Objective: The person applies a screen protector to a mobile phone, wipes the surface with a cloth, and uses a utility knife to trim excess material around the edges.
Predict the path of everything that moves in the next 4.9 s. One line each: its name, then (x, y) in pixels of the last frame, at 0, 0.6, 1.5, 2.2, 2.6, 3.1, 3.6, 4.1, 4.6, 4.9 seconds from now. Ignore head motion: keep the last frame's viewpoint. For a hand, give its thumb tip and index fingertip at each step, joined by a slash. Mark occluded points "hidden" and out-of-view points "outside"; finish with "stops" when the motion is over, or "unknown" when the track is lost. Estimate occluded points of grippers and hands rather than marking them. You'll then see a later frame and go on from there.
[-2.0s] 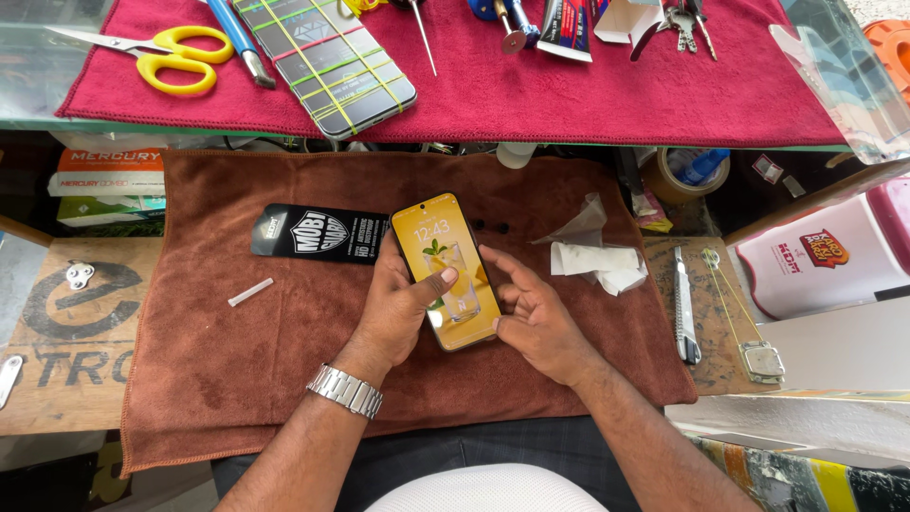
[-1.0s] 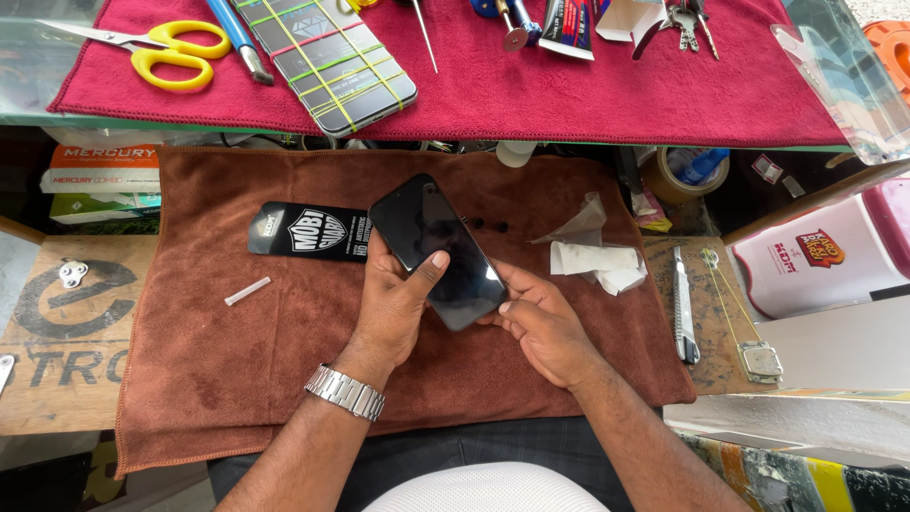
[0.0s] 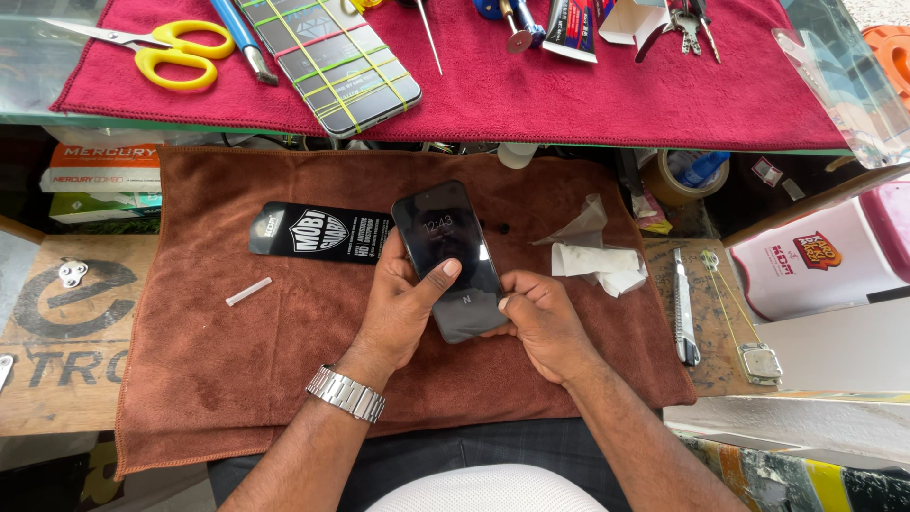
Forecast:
left hand: (457, 263)/(440, 227) (456, 259)/(443, 227) (469, 273)/(468, 243) (477, 284)/(479, 259) (476, 278)/(475, 248) (480, 290)/(485, 262) (481, 294)/(487, 255) (483, 299)/(488, 269) (484, 303)/(491, 273) (477, 278)/(476, 244)
right hand: (502, 299)/(483, 300) (503, 303)/(477, 284) (501, 282)/(493, 257) (500, 274)/(501, 274) (500, 285)/(487, 266) (509, 271)/(514, 285) (513, 270)/(515, 286) (522, 263)/(503, 272) (526, 257)/(506, 253) (505, 285)/(487, 264)

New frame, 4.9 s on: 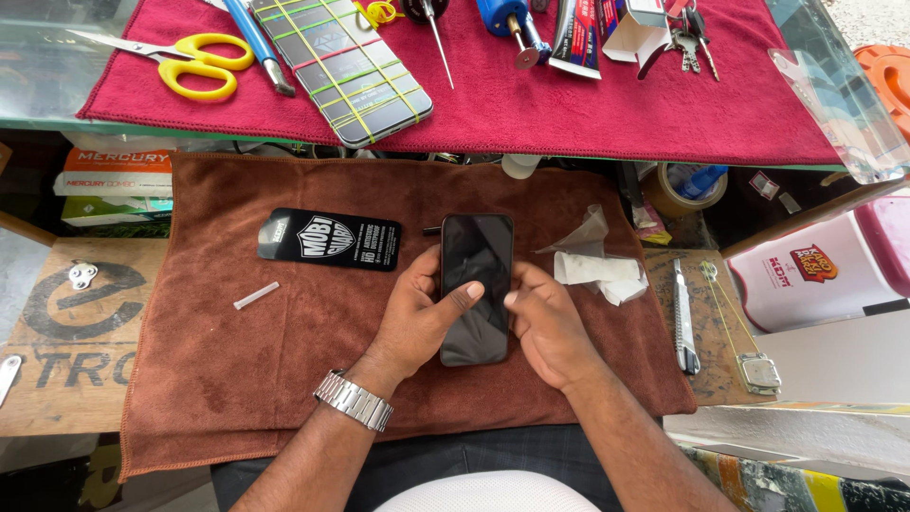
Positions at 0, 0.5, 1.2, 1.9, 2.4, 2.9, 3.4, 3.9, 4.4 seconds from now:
left hand: (481, 286)/(480, 252) (487, 296)/(486, 268) (488, 302)/(492, 275) (486, 298)/(486, 269) (491, 299)/(491, 270) (489, 301)/(490, 275) (489, 302)/(489, 277) (467, 274)/(465, 249) (483, 292)/(484, 268)
right hand: (508, 293)/(490, 272) (510, 292)/(507, 288) (511, 283)/(508, 285) (514, 279)/(496, 278) (508, 295)/(499, 286) (512, 286)/(503, 285) (515, 280)/(510, 289) (509, 290)/(487, 273) (508, 299)/(503, 284)

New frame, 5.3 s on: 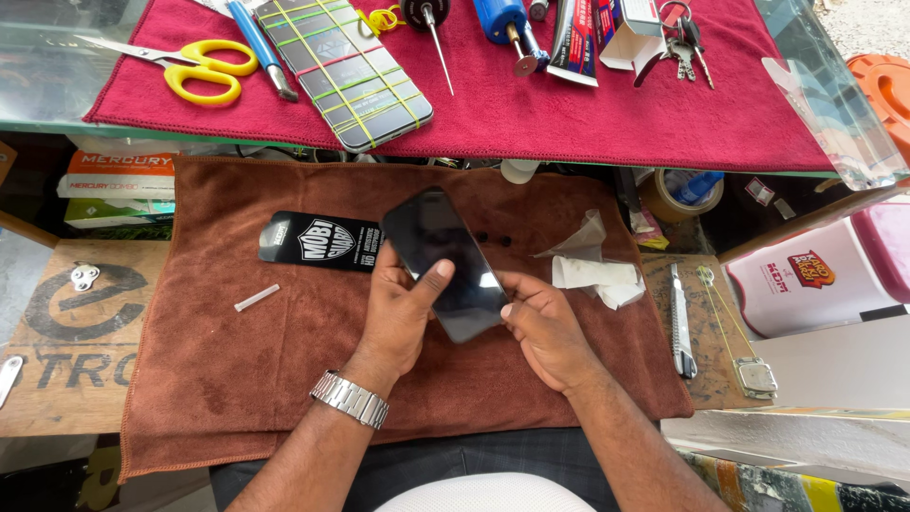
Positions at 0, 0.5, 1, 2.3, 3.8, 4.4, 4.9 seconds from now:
left hand: (451, 263)/(437, 238) (486, 297)/(485, 273) (490, 299)/(489, 274) (455, 276)/(452, 248) (490, 317)/(492, 294) stops
right hand: (502, 308)/(482, 280) (523, 280)/(511, 247) (515, 276)/(510, 256) (493, 296)/(481, 270) (528, 256)/(519, 248) (526, 254)/(511, 245) (526, 259)/(508, 243)

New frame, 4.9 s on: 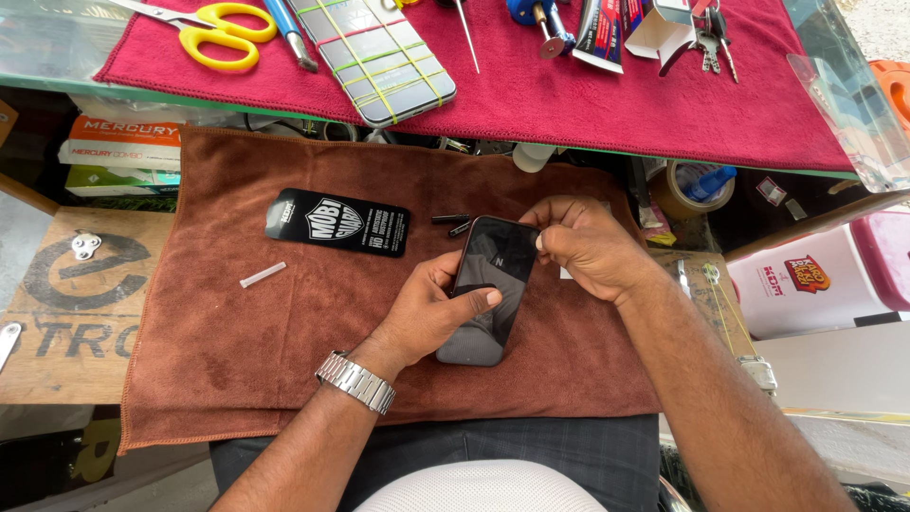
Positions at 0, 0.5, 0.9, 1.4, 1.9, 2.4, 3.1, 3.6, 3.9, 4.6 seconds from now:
left hand: (500, 297)/(501, 273) (498, 297)/(502, 275) (497, 296)/(501, 273) (497, 296)/(499, 275) (495, 295)/(498, 271) (386, 211)/(440, 206) (445, 239)/(439, 223) (456, 251)/(449, 227) (457, 254)/(450, 230) (447, 241)/(441, 222)
right hand: (540, 246)/(523, 229) (536, 241)/(528, 230) (543, 236)/(528, 222) (524, 234)/(519, 230) (500, 234)/(518, 229) (524, 248)/(515, 229) (523, 279)/(500, 254) (498, 296)/(483, 235) (503, 285)/(484, 238) (518, 279)/(492, 258)

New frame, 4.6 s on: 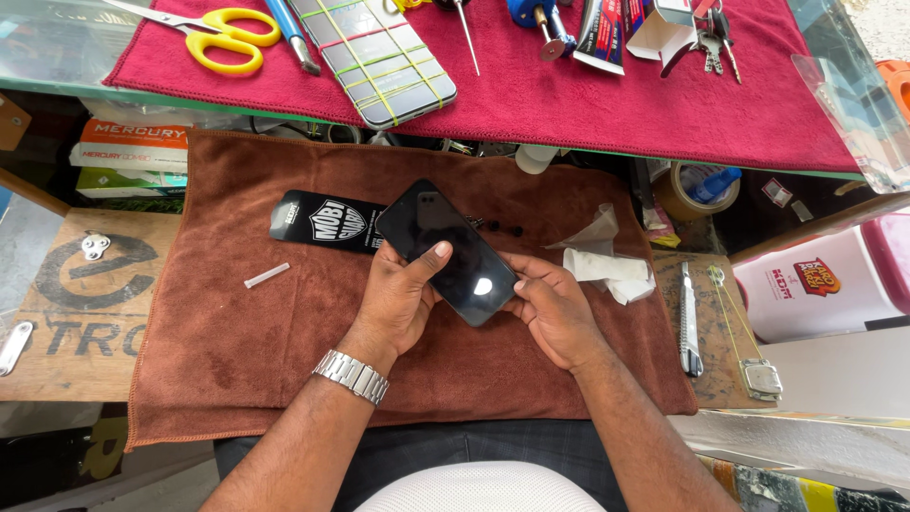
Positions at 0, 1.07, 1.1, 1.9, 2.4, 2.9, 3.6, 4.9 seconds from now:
squeeze bottle with needle tip: (535, 158) (535, 158) (535, 158) (534, 154) (513, 207) (537, 201) (644, 254) (708, 255)
left hand: (447, 242)/(441, 224) (459, 256)/(448, 235) (460, 258)/(449, 236) (368, 204)/(464, 222) (363, 205)/(459, 218) (364, 207)/(461, 226) (364, 209)/(455, 222) (371, 206)/(462, 221)
right hand: (518, 280)/(492, 260) (518, 267)/(500, 270) (522, 266)/(499, 266) (517, 142)/(544, 114) (520, 215)/(491, 201) (546, 202)/(526, 191) (613, 268)/(648, 244) (607, 247)/(613, 239)

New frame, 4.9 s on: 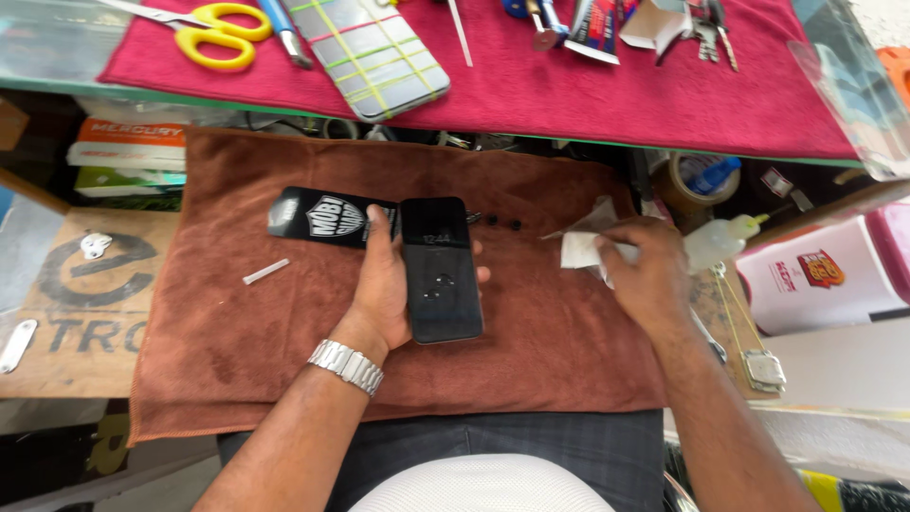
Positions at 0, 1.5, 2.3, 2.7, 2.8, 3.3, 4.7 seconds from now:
folded white wipe: (583, 252) (330, 314) (277, 352) (280, 315) (289, 271) (343, 213) (385, 300)
left hand: (366, 202)/(458, 215) (330, 212)/(447, 212) (360, 206)/(448, 214) (391, 209)/(456, 226) (400, 212)/(459, 231) (396, 211)/(459, 234) (401, 210)/(465, 225)
right hand: (604, 239)/(611, 231) (429, 330)/(408, 324) (472, 328)/(445, 322) (435, 298)/(409, 289) (428, 265)/(401, 256) (461, 222)/(438, 211) (421, 321)/(403, 317)

